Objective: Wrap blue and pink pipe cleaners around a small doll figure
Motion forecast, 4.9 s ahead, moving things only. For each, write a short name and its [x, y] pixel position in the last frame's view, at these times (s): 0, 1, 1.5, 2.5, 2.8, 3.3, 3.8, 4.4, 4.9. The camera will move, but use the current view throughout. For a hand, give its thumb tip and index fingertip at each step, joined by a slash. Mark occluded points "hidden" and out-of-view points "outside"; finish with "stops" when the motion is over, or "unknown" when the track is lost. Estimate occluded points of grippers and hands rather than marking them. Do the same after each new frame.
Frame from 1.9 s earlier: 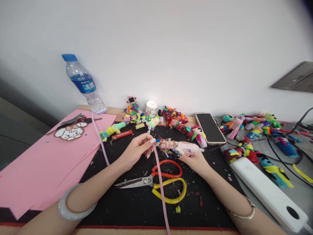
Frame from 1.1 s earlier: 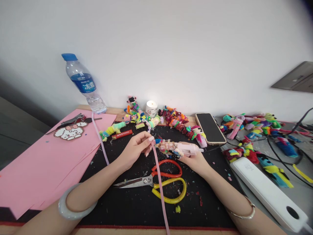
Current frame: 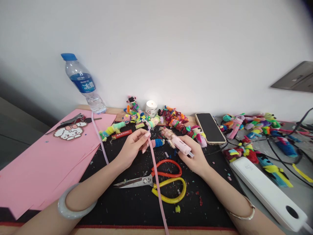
pale pink hot glue gun: [177, 142] [174, 142] [179, 149] [178, 149] [179, 147] stops
left hand: [150, 134]/[149, 139] [153, 136]/[151, 141] [154, 137]/[152, 143] [154, 138]/[153, 144] stops
right hand: [180, 151]/[174, 142] [178, 150]/[174, 140] [173, 154]/[174, 153] [172, 154]/[179, 155] [174, 153]/[182, 155] [175, 153]/[183, 154] [176, 152]/[181, 152] [176, 153]/[180, 153] [176, 153]/[178, 148]

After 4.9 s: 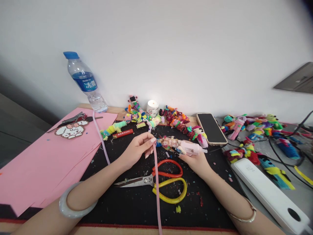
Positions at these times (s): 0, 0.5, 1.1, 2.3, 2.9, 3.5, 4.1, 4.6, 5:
pink pipe cleaner: [157, 183] [157, 183] [156, 181] [160, 182] [193, 180] [219, 165] [219, 176] [218, 172] [214, 169]
pale pink hot glue gun: [181, 146] [180, 148] [179, 141] [174, 145] stops
left hand: [156, 139]/[154, 145] [156, 138]/[154, 144] [154, 135]/[152, 141] [156, 137]/[155, 144] [157, 140]/[156, 147] [161, 146]/[157, 152] [163, 147]/[160, 153] [162, 147]/[164, 151] [162, 147]/[164, 151]
right hand: [177, 153]/[179, 149] [175, 155]/[181, 155] [180, 149]/[177, 140] [162, 170]/[166, 164] [177, 165]/[174, 167] [184, 150]/[184, 165] [180, 151]/[176, 164] [177, 154]/[174, 167] [179, 153]/[175, 167]

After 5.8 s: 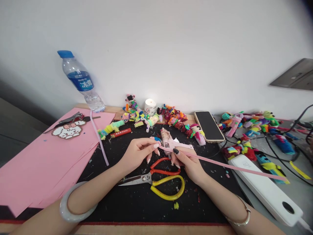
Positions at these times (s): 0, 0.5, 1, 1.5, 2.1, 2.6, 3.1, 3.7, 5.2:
pink pipe cleaner: [214, 162] [210, 146] [201, 140] [202, 139] [197, 140] [214, 141] [214, 144] stops
left hand: [158, 145]/[160, 148] [164, 158]/[165, 162] [165, 170]/[167, 173] [165, 176]/[166, 181] [165, 179]/[166, 184] [163, 162]/[166, 164] [160, 153]/[162, 148] [159, 156]/[162, 152] [160, 152]/[161, 155]
right hand: [175, 150]/[173, 164] [181, 148]/[184, 165] [177, 152]/[183, 169] [171, 155]/[176, 174] [169, 159]/[174, 176] [176, 148]/[177, 165] [178, 145]/[175, 159] [175, 147]/[169, 162] [176, 147]/[170, 161]

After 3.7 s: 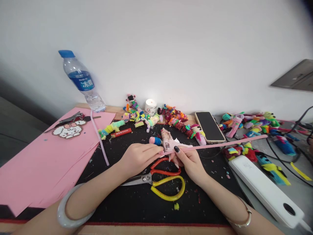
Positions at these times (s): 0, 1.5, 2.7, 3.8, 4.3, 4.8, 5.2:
pink pipe cleaner: [211, 146] [213, 145] [203, 139] [211, 146] [204, 140] [186, 133] [213, 143]
left hand: [159, 156]/[162, 152] [160, 152]/[162, 155] [164, 168]/[165, 175] [160, 151]/[160, 156] [162, 162]/[163, 170] [164, 175]/[166, 181] [161, 151]/[162, 161]
right hand: [176, 148]/[170, 162] [177, 148]/[171, 161] [172, 155]/[176, 172] [177, 149]/[171, 162] [175, 153]/[178, 170] [167, 163]/[172, 176] [176, 151]/[176, 165]

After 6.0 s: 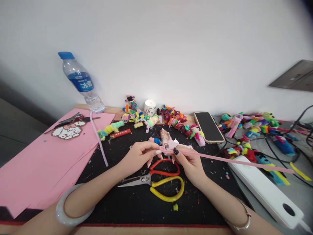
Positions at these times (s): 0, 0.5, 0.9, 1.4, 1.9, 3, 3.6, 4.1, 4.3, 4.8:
pink pipe cleaner: [218, 159] [218, 176] [201, 176] [185, 174] [176, 168] [177, 176] [177, 176] [177, 176] [177, 176] [175, 173]
pale pink hot glue gun: [169, 143] [169, 143] [169, 143] [169, 143] [170, 144] [177, 142] stops
left hand: [159, 151]/[163, 152] [159, 148]/[161, 149] [159, 147]/[160, 149] [156, 142]/[157, 144] [151, 137]/[151, 139] [154, 139]/[153, 140] [153, 139]/[153, 141] [154, 139]/[153, 142] [154, 138]/[152, 141] [152, 137]/[151, 140]
right hand: [175, 151]/[167, 158] [179, 151]/[178, 162] [175, 151]/[175, 162] [171, 160]/[166, 157] [178, 153]/[172, 138] [173, 148]/[169, 140] stops

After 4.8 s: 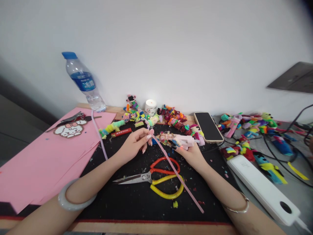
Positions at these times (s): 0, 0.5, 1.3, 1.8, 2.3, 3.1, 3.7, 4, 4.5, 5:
pink pipe cleaner: [175, 170] [172, 163] [178, 172] [176, 168] [173, 164] [177, 169] [175, 166] [174, 164] [172, 162] [175, 166]

